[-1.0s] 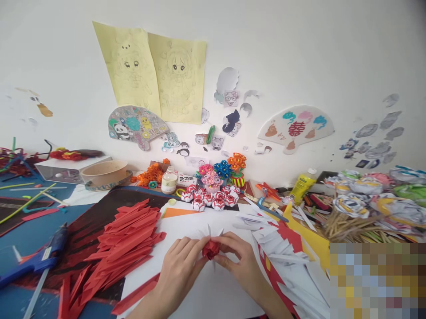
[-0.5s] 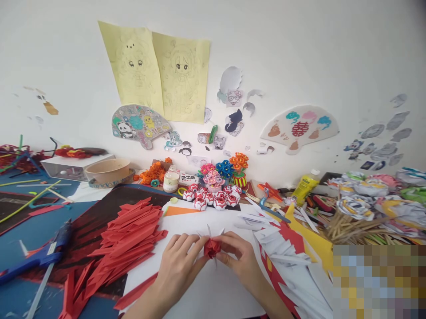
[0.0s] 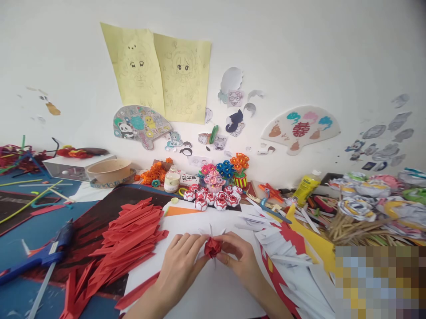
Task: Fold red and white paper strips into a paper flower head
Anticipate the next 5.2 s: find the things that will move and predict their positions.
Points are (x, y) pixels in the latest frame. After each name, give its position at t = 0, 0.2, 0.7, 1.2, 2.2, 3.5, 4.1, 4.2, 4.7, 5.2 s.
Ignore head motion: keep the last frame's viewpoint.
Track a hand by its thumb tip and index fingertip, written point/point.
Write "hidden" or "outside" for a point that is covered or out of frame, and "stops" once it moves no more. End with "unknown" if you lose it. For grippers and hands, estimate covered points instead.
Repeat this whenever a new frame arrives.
left hand: (207, 251)/(209, 238) (206, 252)/(212, 240) (208, 252)/(211, 240) (207, 255)/(211, 243) (207, 253)/(209, 243) (201, 250)/(203, 254) (199, 256)/(203, 254) (199, 257)/(202, 255) (198, 255)/(201, 255) (210, 272)/(210, 268)
right hand: (216, 253)/(213, 240) (216, 253)/(212, 240) (214, 259)/(212, 234) (215, 256)/(211, 241) (215, 254)/(211, 234) (218, 255)/(210, 242) (216, 256)/(211, 249) (217, 256)/(211, 250) (214, 257)/(211, 249) (219, 254)/(216, 236)

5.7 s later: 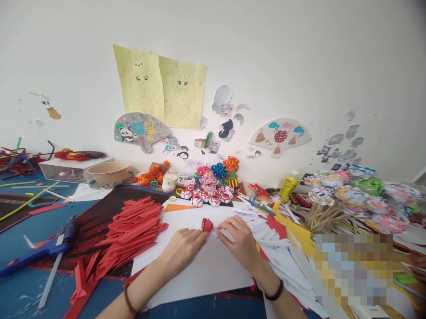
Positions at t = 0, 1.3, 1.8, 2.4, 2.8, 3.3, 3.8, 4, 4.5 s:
red and white paper flower: (208, 227) (208, 229) (205, 230) (204, 231) (205, 234) (208, 236) stops
left hand: (205, 241)/(208, 238) (206, 243)/(209, 241) (206, 243)/(210, 239) (206, 248)/(208, 247) (206, 251)/(205, 257) (210, 250)/(207, 255) (208, 244)/(207, 245) (210, 245)/(208, 248) (208, 240)/(207, 245)
right hand: (220, 230)/(217, 230) (212, 241)/(212, 241) (215, 242)/(214, 246) (213, 242)/(212, 247) (213, 247)/(213, 255) (218, 248)/(219, 257) (214, 242)/(210, 246) (216, 241)/(212, 249) (215, 238)/(217, 243)

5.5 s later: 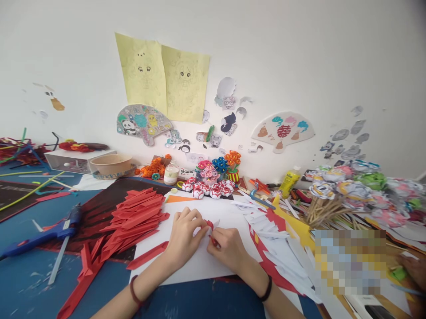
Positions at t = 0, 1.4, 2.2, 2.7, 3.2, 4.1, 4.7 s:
red and white paper flower: (210, 228) (208, 228) (212, 219) (210, 222) (211, 221) (207, 231) (206, 232)
right hand: (213, 237)/(215, 246) (211, 239)/(214, 250) (214, 231)/(219, 245) (211, 235)/(215, 247) (213, 231)/(216, 242) (209, 239)/(211, 247) (204, 246)/(212, 253)

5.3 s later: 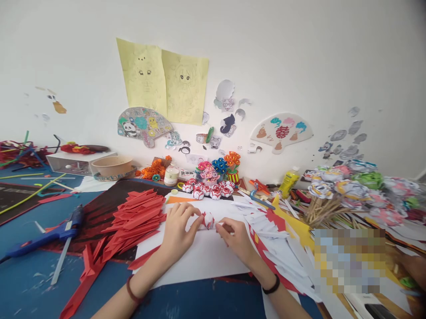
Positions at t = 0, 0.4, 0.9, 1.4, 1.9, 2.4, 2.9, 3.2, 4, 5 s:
left hand: (201, 216)/(201, 218) (205, 221)/(206, 222) (206, 220)/(205, 221) (204, 219)/(205, 219) (199, 218)/(204, 222) (197, 213)/(200, 214) (205, 220)/(202, 225) (204, 218)/(200, 223) (208, 226)/(210, 226) (207, 228)/(213, 226)
right hand: (216, 224)/(218, 234) (218, 221)/(217, 231) (216, 224)/(215, 231) (215, 226)/(214, 234) (213, 231)/(212, 240) (214, 228)/(213, 232) (214, 233)/(213, 239) (212, 236)/(212, 243) (214, 230)/(212, 232) (217, 229)/(213, 224)

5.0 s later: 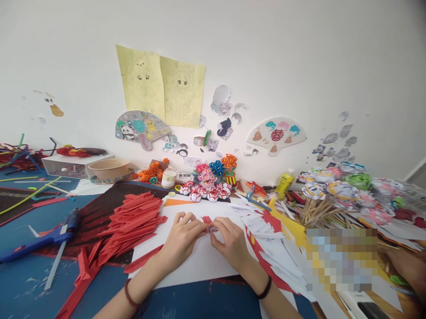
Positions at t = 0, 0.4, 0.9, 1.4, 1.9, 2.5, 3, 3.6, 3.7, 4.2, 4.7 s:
red and white paper flower: (208, 223) (209, 221) (206, 222) (206, 225) (209, 226) (204, 224) (206, 228) (205, 231) (204, 231) (204, 230) (203, 220)
left hand: (204, 229)/(209, 227) (203, 231)/(210, 229) (204, 232)/(207, 233) (207, 236)/(203, 243) (204, 230)/(207, 234) (202, 224)/(203, 228) (205, 225)/(206, 230) (200, 222)/(202, 228) (200, 222)/(202, 229) (197, 222)/(204, 223) (203, 231)/(202, 237)
right hand: (213, 230)/(209, 226) (214, 231)/(210, 233) (212, 232)/(208, 232) (215, 235)/(214, 244) (217, 230)/(213, 235) (209, 232)/(211, 237) (210, 234)/(210, 240) (210, 238)/(210, 248) (209, 241)/(209, 250) (210, 238)/(211, 247) (211, 232)/(213, 236)

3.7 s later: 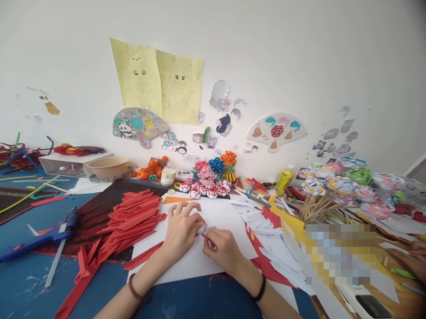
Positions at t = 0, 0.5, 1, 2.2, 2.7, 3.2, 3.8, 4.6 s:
red and white paper flower: (204, 229) (204, 227) (202, 218) (205, 218) (205, 219) (205, 219) stops
left hand: (199, 220)/(201, 226) (196, 220)/(203, 220) (203, 228)/(202, 234) stops
right hand: (208, 238)/(208, 247) (209, 235)/(210, 244) (211, 229)/(213, 233) (212, 228)/(208, 225) (212, 228)/(207, 227) stops

